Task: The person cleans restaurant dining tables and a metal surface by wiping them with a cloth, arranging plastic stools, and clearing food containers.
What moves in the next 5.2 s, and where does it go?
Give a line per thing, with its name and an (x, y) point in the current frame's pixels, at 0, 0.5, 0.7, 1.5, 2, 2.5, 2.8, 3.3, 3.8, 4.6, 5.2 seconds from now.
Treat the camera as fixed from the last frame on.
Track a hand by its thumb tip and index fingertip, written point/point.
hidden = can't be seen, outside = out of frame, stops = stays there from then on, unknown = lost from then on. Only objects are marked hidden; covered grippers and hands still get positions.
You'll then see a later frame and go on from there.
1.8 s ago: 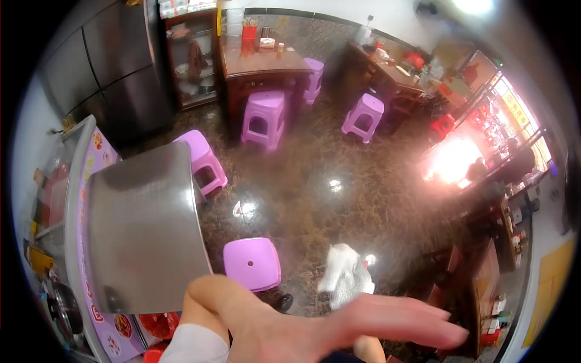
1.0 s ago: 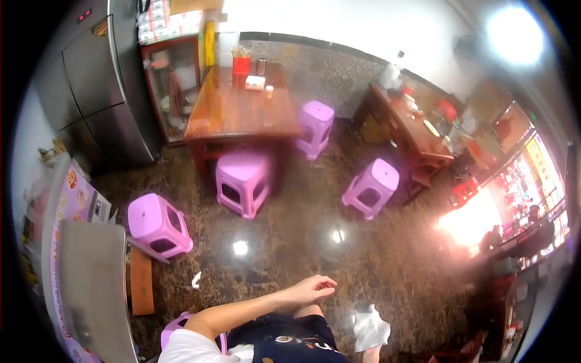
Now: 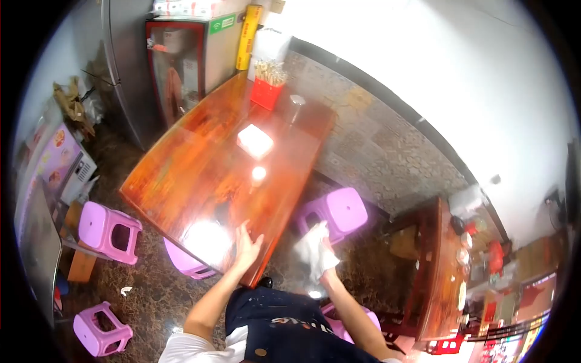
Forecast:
white wiping cloth: (315, 250) (281, 187) (281, 187) (282, 184) (300, 100) (310, 107) (324, 121) (283, 97) (307, 124) (288, 107) (225, 100)
small white-capped toothpick holder: (259, 175) (257, 178) (261, 172) (270, 114) (279, 103) (287, 93) (293, 87) (288, 84) (289, 111) (285, 102) (285, 102)
small stainless steel pot: (294, 109) (294, 109) (294, 101) (288, 88) (290, 88) (290, 97) (305, 94) stops
red chopstick holder with chopsticks: (266, 90) (266, 90) (266, 90) (266, 90) (266, 90) (266, 90) (266, 90) (266, 90) (266, 90) (259, 99) (233, 99)
left hand: (261, 238)/(246, 222) (267, 184)/(250, 173) (270, 170)/(258, 166) (276, 116)/(267, 110) (298, 87)/(296, 73) (301, 92)/(300, 80) (313, 88)/(312, 76) (303, 92)/(299, 83) (291, 118)/(286, 108) (261, 100)/(256, 101) (233, 93)/(228, 103)
right hand: (323, 237)/(313, 235) (289, 121)/(307, 112) (289, 106)/(302, 97) (288, 173)/(278, 163) (296, 97)/(291, 90) (310, 97)/(310, 91) (322, 113)/(324, 107) (276, 94)/(275, 88) (304, 117)/(299, 112) (286, 103)/(280, 98) (221, 103)/(218, 93)

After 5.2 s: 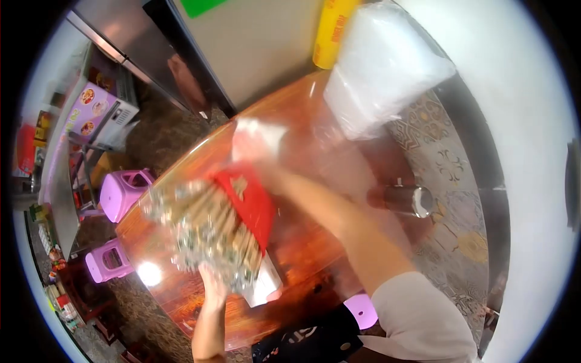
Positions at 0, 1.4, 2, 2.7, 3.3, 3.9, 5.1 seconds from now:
white wiping cloth: (259, 141) (239, 210) (127, 267) (189, 281) (339, 294) (144, 286) (204, 295)
red chopstick holder with chopsticks: (227, 218) (331, 185) stops
left hand: (201, 258)/(210, 236) (195, 298)/(183, 286) (185, 319)/(168, 309) (187, 325)/(170, 314) (192, 326)/(178, 314) (180, 348)/(174, 340) (184, 347)/(182, 340)
right hand: (238, 162)/(238, 136) (222, 209)/(228, 186) (128, 271)/(123, 261) (191, 280)/(184, 264) (322, 293)/(333, 281) (151, 300)/(142, 292) (196, 299)/(192, 287)

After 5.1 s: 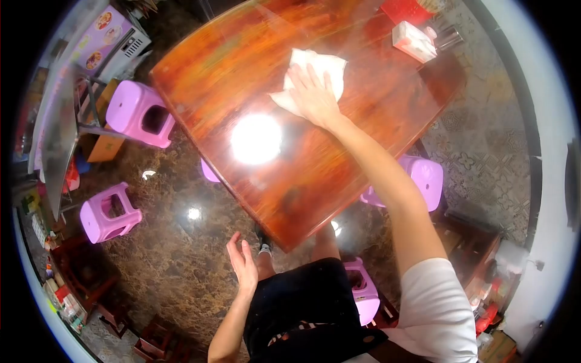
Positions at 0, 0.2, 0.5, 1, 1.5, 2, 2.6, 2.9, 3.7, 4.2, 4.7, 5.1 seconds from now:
white wiping cloth: (313, 82) (339, 122) (314, 102) (280, 133) (416, 120) (274, 216) (349, 308) (399, 332) hidden hidden (424, 337) (424, 337)
purple plastic stool: (413, 182) (413, 182) (413, 182) (413, 182) (413, 182) (413, 182) (413, 182) (413, 182) (418, 185) (426, 195) (459, 219) (450, 226)
purple plastic stool: hidden hidden hidden hidden hidden hidden hidden hidden hidden (413, 156) (448, 160) (419, 162)
left hand: (243, 243)/(236, 235) (228, 256)/(224, 250) (239, 250)/(231, 241) (238, 242)/(229, 232) (269, 195)/(237, 195) (261, 243)/(270, 237) (356, 276)/(350, 272) (364, 260)/(359, 258) (419, 183)/(403, 181) (431, 178)/(416, 175) (477, 230)/(472, 210) (444, 243)/(439, 232)
right hand: (295, 100)/(292, 79) (316, 136)/(309, 111) (296, 125)/(287, 101) (261, 160)/(256, 138) (410, 117)/(424, 110) (274, 250)/(266, 231) (369, 317)/(372, 311) (412, 344)/(415, 342) (448, 188)/(445, 188) (459, 191)/(451, 190) (472, 250)/(466, 245) (460, 246)/(451, 247)

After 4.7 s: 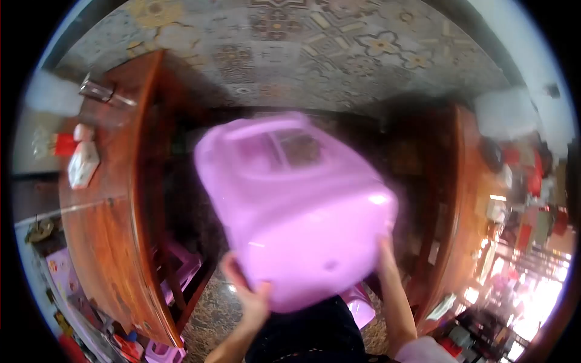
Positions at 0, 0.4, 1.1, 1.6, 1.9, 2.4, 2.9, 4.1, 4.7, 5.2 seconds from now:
purple plastic stool: (300, 218) (366, 171) (350, 177) stops
purple plastic stool: (250, 136) (254, 159) stops
purple plastic stool: (178, 270) (178, 270) (178, 270) (178, 270) (164, 268) (194, 304) (181, 323) outside (255, 334) (261, 290)
purple plastic stool: hidden hidden hidden hidden hidden (185, 269) (170, 277) (186, 300) (182, 305) (182, 305)
purple plastic stool: (359, 305) (359, 305) (359, 305) (359, 305) (359, 305) (359, 305) (359, 305) (359, 305) (359, 305) (343, 300)
left hand: (272, 275)/(237, 249) (308, 263)/(294, 250) (215, 336)/(215, 334) (159, 324)/(158, 320) (148, 311)/(146, 306) (168, 336)/(171, 332) (158, 354)/(164, 349) outside (229, 356)/(226, 347) (259, 333)/(255, 327)
right hand: (376, 234)/(371, 220) (396, 192)/(392, 193) (277, 294)/(275, 292) (155, 312)/(160, 303) (153, 303)/(156, 294) (172, 323)/(177, 311) (162, 338)/(162, 329) outside (296, 362)/(305, 353) (346, 328)/(343, 323)

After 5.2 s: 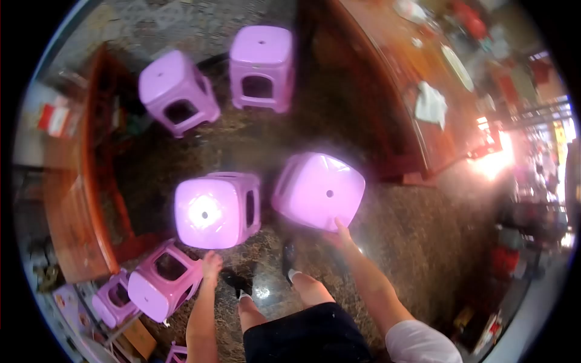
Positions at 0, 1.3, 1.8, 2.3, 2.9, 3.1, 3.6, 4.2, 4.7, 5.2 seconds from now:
white wiping cloth: (430, 104) (427, 120) (473, 150) (484, 125) (474, 124) stops
purple plastic stool: (320, 191) (310, 164) stops
red-brown wooden dining table: (427, 86) (427, 86) (427, 86) (427, 86) (417, 79) (414, 84) (414, 84) (407, 84) (403, 80) (401, 89)
left hand: (218, 256)/(214, 253) (412, 196)/(410, 192) (476, 139)/(475, 135) (462, 142)/(460, 139) (420, 161)/(407, 164) (411, 166)/(400, 168) (418, 161)/(409, 166) (430, 165)/(423, 168) (436, 167)/(430, 166) (434, 179)/(427, 168)
right hand: (336, 218)/(335, 221) (443, 137)/(442, 122) (488, 150)/(485, 145) (502, 126)/(498, 125) (486, 134)/(481, 138) (488, 131)/(484, 134) (490, 126)/(486, 129) (486, 127)/(485, 129) stops

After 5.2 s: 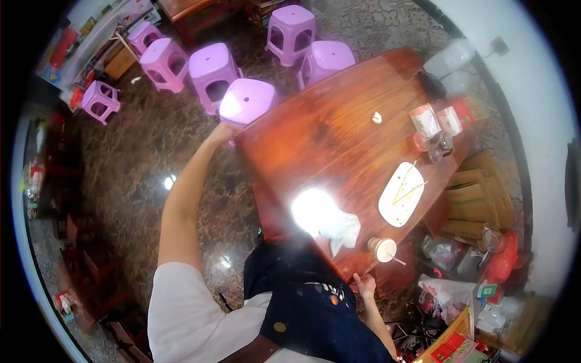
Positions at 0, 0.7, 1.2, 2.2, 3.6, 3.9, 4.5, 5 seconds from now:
red-brown wooden dining table: (350, 163) (356, 155) (356, 155) (367, 144) (368, 141) (367, 142) (362, 145) (347, 153)
left hand: (232, 134)/(242, 131) (251, 153)/(246, 143) (343, 273)/(335, 267) (332, 276)/(328, 273) (335, 273)/(329, 272) (329, 275)/(322, 274) (338, 271)/(331, 270) (348, 282)/(342, 282)
right hand: (353, 274)/(360, 280) (357, 275)/(360, 279) (419, 246)/(421, 249) (469, 131)/(472, 131) (467, 136)/(472, 135) (468, 136)/(473, 134) (465, 132)/(469, 133) (464, 130)/(464, 130)

